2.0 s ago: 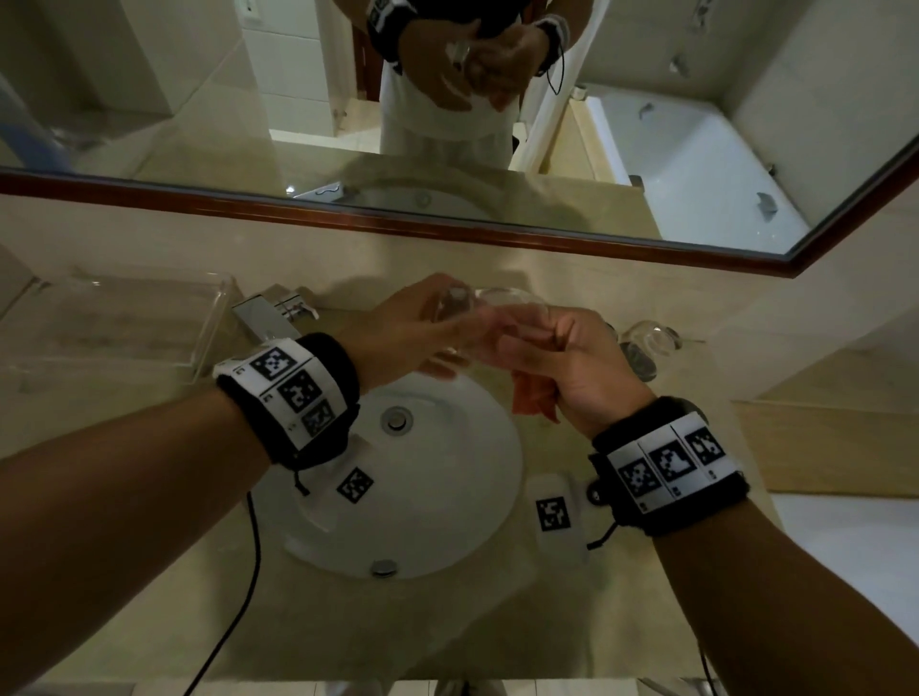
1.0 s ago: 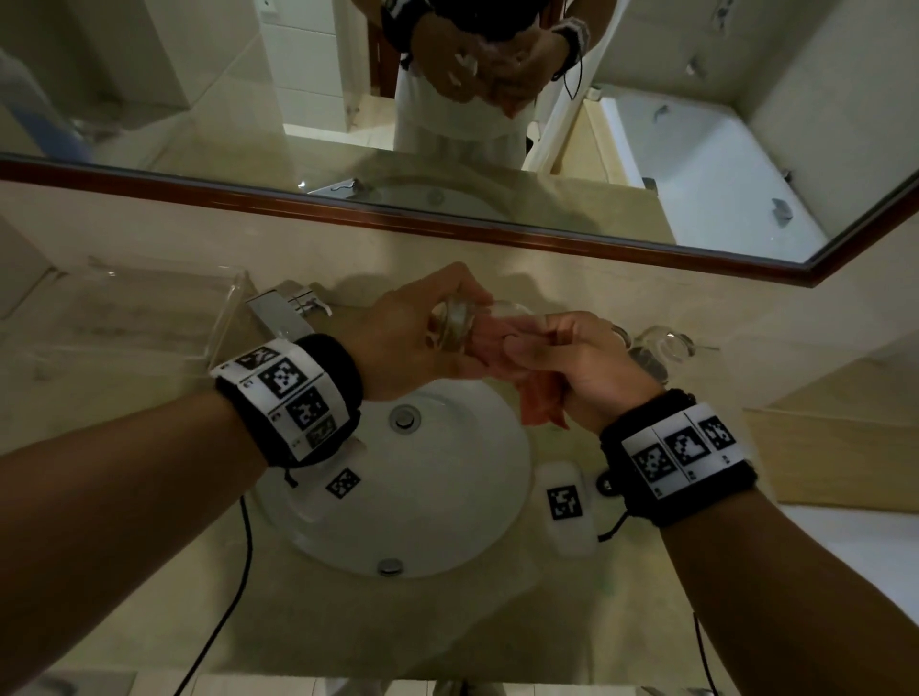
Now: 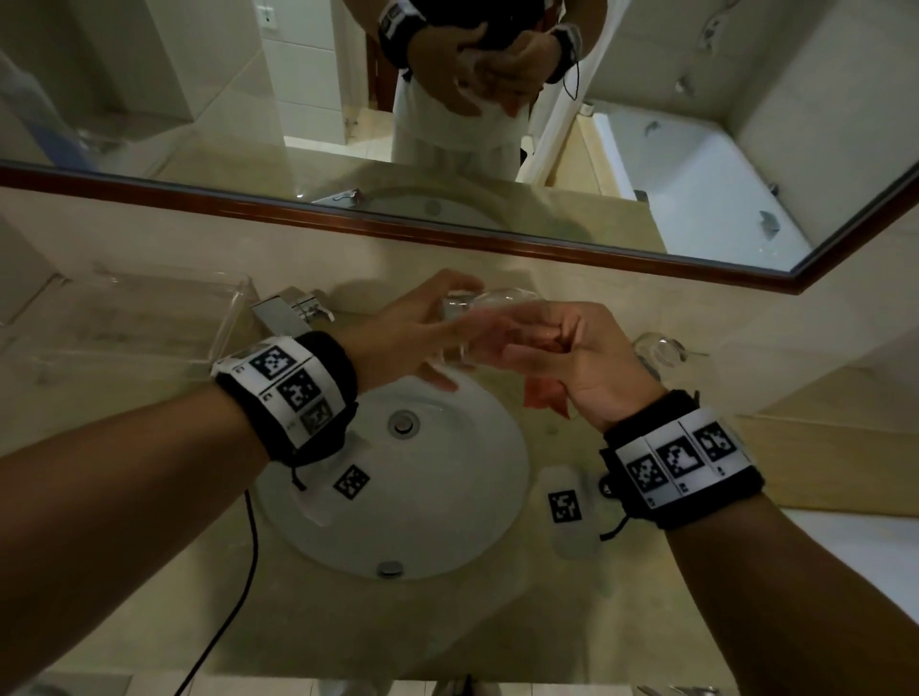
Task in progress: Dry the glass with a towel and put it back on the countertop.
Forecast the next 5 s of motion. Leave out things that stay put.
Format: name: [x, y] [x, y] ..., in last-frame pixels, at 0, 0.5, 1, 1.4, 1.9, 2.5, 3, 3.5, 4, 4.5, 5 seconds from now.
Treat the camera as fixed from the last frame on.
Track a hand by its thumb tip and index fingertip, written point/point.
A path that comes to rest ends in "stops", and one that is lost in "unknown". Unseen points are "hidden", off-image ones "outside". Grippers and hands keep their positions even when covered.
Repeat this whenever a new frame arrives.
clear drinking glass: [491, 324] [501, 330] [496, 315] [474, 295] [455, 296] [449, 301] [425, 255] [444, 246] [439, 201] [444, 174] [397, 56]
red-orange towel: [540, 370] [545, 372] [548, 361] [527, 340] [521, 347] [526, 304] [480, 248] [495, 269] [488, 229] [505, 185] [476, 63]
left hand: [491, 318]/[489, 301] [501, 379]/[515, 300] [507, 354]/[507, 291] [467, 269]/[469, 288] [473, 304]/[465, 263] [471, 348]/[477, 272] [467, 242]/[420, 184] [487, 235]/[465, 189] [506, 247]/[427, 182] [493, 222]/[403, 114] [333, 23]/[377, 9]
right hand: [502, 346]/[487, 313] [520, 347]/[506, 327] [505, 334]/[494, 311] [484, 317]/[465, 281] [460, 316]/[455, 287] [511, 338]/[488, 276] [474, 226]/[484, 203] [540, 192]/[481, 194] [526, 181]/[463, 207] [550, 105]/[484, 115] outside

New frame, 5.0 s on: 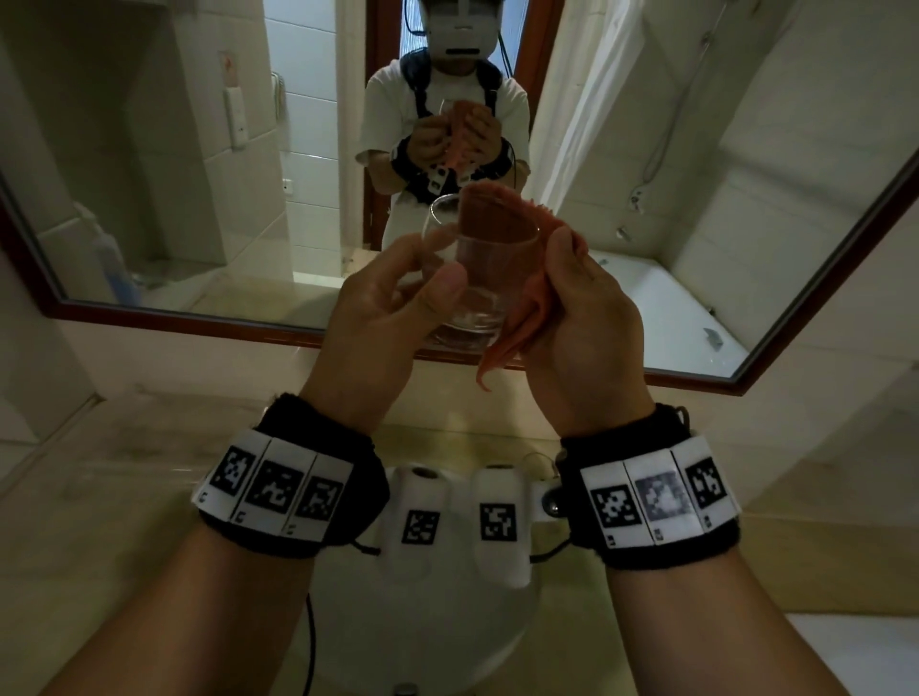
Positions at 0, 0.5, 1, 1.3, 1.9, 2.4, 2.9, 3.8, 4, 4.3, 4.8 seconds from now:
clear drinking glass: [477, 270] [464, 311] [448, 319] [463, 330] [455, 314] [444, 317] [470, 335] [452, 317] [455, 328] [471, 339] [566, 415]
red-orange towel: [517, 273] [499, 288] [502, 310] [504, 314] [498, 313] [479, 301] [505, 329] [498, 343] [504, 360] [514, 379] [586, 468]
left hand: [456, 263]/[462, 246] [527, 322]/[467, 251] [432, 298]/[421, 291] [423, 296]/[455, 303] [459, 321]/[435, 279] [476, 331]/[432, 292] [463, 334]/[444, 311] [494, 366]/[439, 289] [482, 363]/[463, 308] [466, 348]/[448, 298] [579, 405]/[573, 363]
right hand: [560, 233]/[505, 234] [541, 265]/[491, 250] [523, 280]/[475, 255] [530, 274]/[482, 260] [512, 267]/[468, 258] [495, 279]/[467, 250] [520, 299]/[483, 286] [500, 331]/[475, 296] [505, 336]/[474, 289] [517, 356]/[487, 300] [586, 449]/[572, 396]

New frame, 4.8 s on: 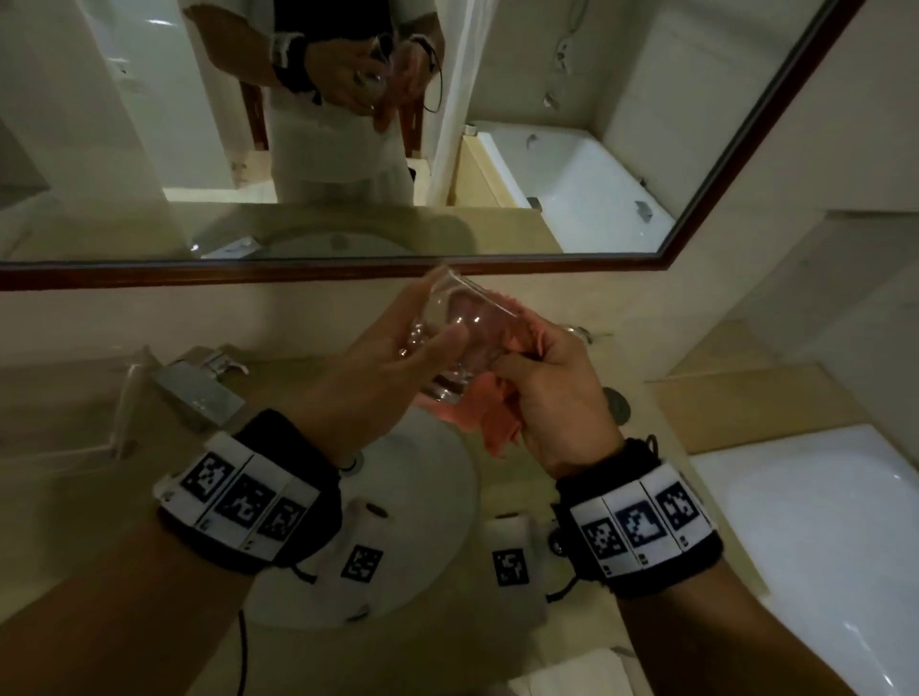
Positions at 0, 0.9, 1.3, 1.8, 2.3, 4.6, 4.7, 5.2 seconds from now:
clear drinking glass: [459, 333] [651, 375] [641, 386] [651, 381] hidden hidden hidden hidden
clear drinking glass: hidden [461, 384] [461, 384] [461, 384] [461, 384] [361, 387] [355, 385] [372, 411]
red-orange towel: [491, 390] [706, 419] [703, 436] [699, 424] [654, 378] [383, 414] [374, 412] [378, 420]
left hand: [468, 321]/[462, 266] [658, 392]/[624, 362] [637, 398]/[620, 377] [653, 404]/[623, 358] [505, 375]/[472, 347] [341, 385]/[320, 387] [330, 381]/[321, 393] [356, 404]/[316, 403]
right hand: [490, 367]/[467, 307] [717, 418]/[711, 398] [716, 428]/[710, 414] [708, 420]/[703, 398] [663, 370]/[652, 349] [387, 378]/[368, 371] [360, 378]/[354, 370] [365, 381]/[335, 391]

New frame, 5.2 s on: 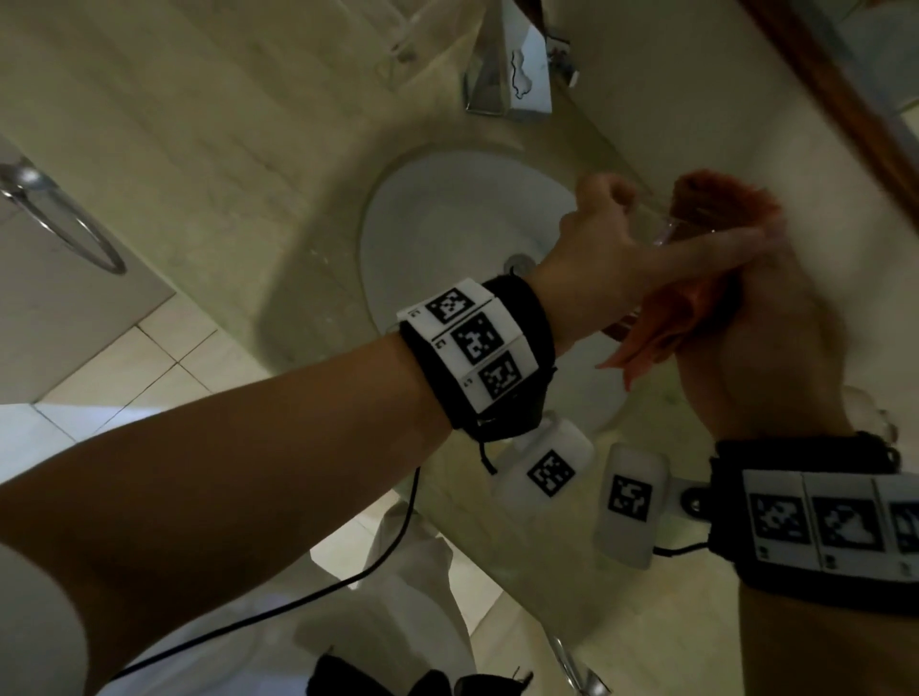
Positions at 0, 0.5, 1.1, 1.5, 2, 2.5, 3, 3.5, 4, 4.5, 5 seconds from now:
clear drinking glass: [669, 265] [668, 288] [690, 338] [692, 364] [706, 368] [754, 384] [755, 350] [747, 361] [762, 384] [761, 355] [729, 388]
red-orange towel: [696, 284] [719, 308] [744, 374] [746, 405] [763, 414] [833, 422] [820, 393] [814, 405] [839, 422] [818, 422] [844, 461]
left hand: [777, 241]/[652, 189] [707, 246]/[682, 258] [710, 259]/[738, 317] [798, 377]/[728, 350] [779, 325]/[753, 347] [833, 381]/[814, 390] [886, 414]/[782, 356] [818, 383]/[780, 349] [899, 445]/[825, 400] [868, 429]/[796, 373] [887, 413]/[820, 429]
right hand: [762, 225]/[696, 198] [799, 252]/[715, 226] [817, 331]/[732, 288] [831, 372]/[750, 330] [848, 391]/[806, 353] [909, 393]/[822, 340] outside/[859, 321] [898, 388]/[825, 345] [916, 398]/[845, 351] outside/[864, 341] outside/[875, 393]

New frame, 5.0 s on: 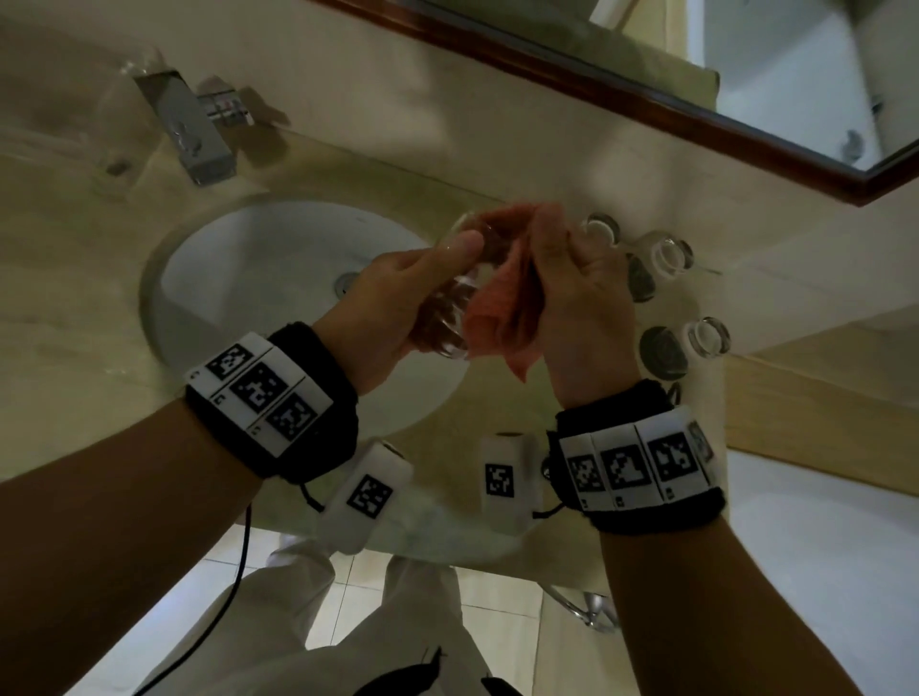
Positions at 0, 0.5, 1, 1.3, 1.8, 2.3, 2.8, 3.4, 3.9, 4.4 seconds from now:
clear drinking glass: [462, 287] [466, 284] [477, 261] [472, 259] [452, 247] [442, 244] [456, 247] [499, 273] [544, 280] [595, 304]
red-orange towel: [507, 294] [505, 321] [510, 290] [512, 288] [491, 276] [477, 268] [492, 270] [531, 294] [560, 305] [602, 331]
left hand: [481, 242]/[497, 280] [514, 338]/[472, 253] [462, 229]/[460, 247] [479, 302]/[463, 232] [457, 269]/[438, 226] [429, 212]/[444, 243] [431, 208]/[456, 250] [488, 242]/[485, 250] [536, 319]/[533, 248] [582, 326]/[582, 280]
right hand: [554, 210]/[492, 231] [497, 245]/[462, 293] [527, 226]/[484, 258] [522, 228]/[484, 253] [507, 223]/[464, 241] [487, 221]/[455, 236] [501, 227]/[471, 232] [548, 239]/[511, 252] [587, 264]/[548, 273] [639, 292]/[588, 299]

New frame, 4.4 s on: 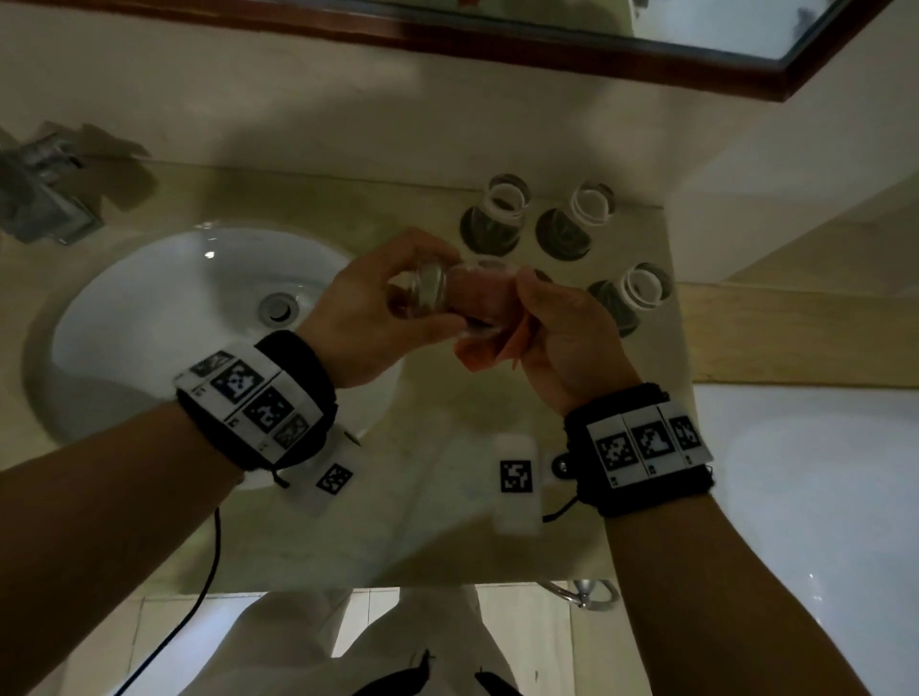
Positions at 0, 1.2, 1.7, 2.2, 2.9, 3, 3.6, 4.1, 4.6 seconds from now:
clear drinking glass: [464, 294] [562, 283] [565, 283] [518, 285] [385, 291] [385, 291] [385, 291] hidden hidden
red-orange towel: [495, 316] [614, 366] [616, 360] [556, 264] outside outside outside outside outside
left hand: [463, 319]/[455, 265] [547, 301]/[561, 247] [558, 309]/[566, 241] [560, 306]/[540, 271] outside outside outside outside outside
right hand: [520, 266]/[479, 282] [658, 340]/[619, 340] [637, 353]/[630, 330] [548, 274]/[539, 241] [68, 177]/[161, 142] outside/[99, 172] outside outside outside

